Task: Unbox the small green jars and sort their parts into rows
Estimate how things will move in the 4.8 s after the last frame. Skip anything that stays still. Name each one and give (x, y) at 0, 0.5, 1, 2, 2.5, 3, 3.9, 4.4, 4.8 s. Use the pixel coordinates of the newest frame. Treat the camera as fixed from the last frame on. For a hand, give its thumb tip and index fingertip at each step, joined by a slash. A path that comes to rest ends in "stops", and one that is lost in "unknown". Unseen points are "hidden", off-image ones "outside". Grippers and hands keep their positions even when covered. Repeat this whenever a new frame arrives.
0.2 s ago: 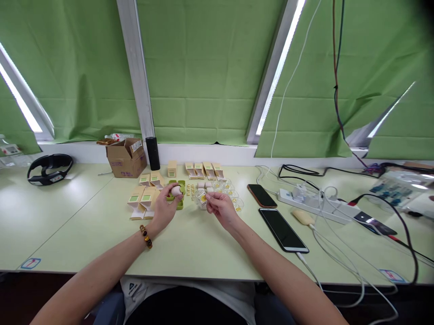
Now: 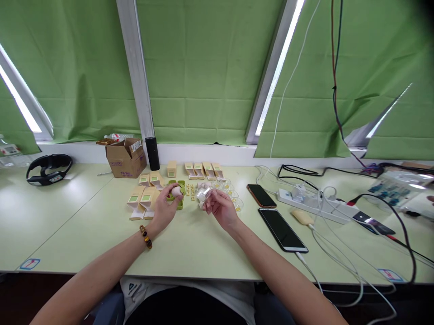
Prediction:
small green jar with white insert: (176, 192) (176, 193) (177, 194) (178, 194) (180, 195) (185, 198) (193, 200) (194, 198) (189, 201)
clear plastic cover with yellow label: (204, 195) (208, 199) (221, 186) (224, 208) stops
left hand: (181, 195)/(178, 185) (181, 195)/(179, 186) (182, 196)/(180, 186) (183, 197)/(182, 187) (185, 197)/(182, 188) (185, 196)/(186, 197) (189, 202)/(194, 205) (188, 207)/(187, 193) (188, 207)/(192, 194)
right hand: (212, 192)/(209, 198) (217, 191)/(209, 197) (223, 188)/(220, 190) (232, 208)/(229, 206) (230, 202)/(226, 197) (185, 208)/(186, 188) (191, 208)/(197, 189) (193, 202)/(196, 192) (191, 207)/(191, 193)

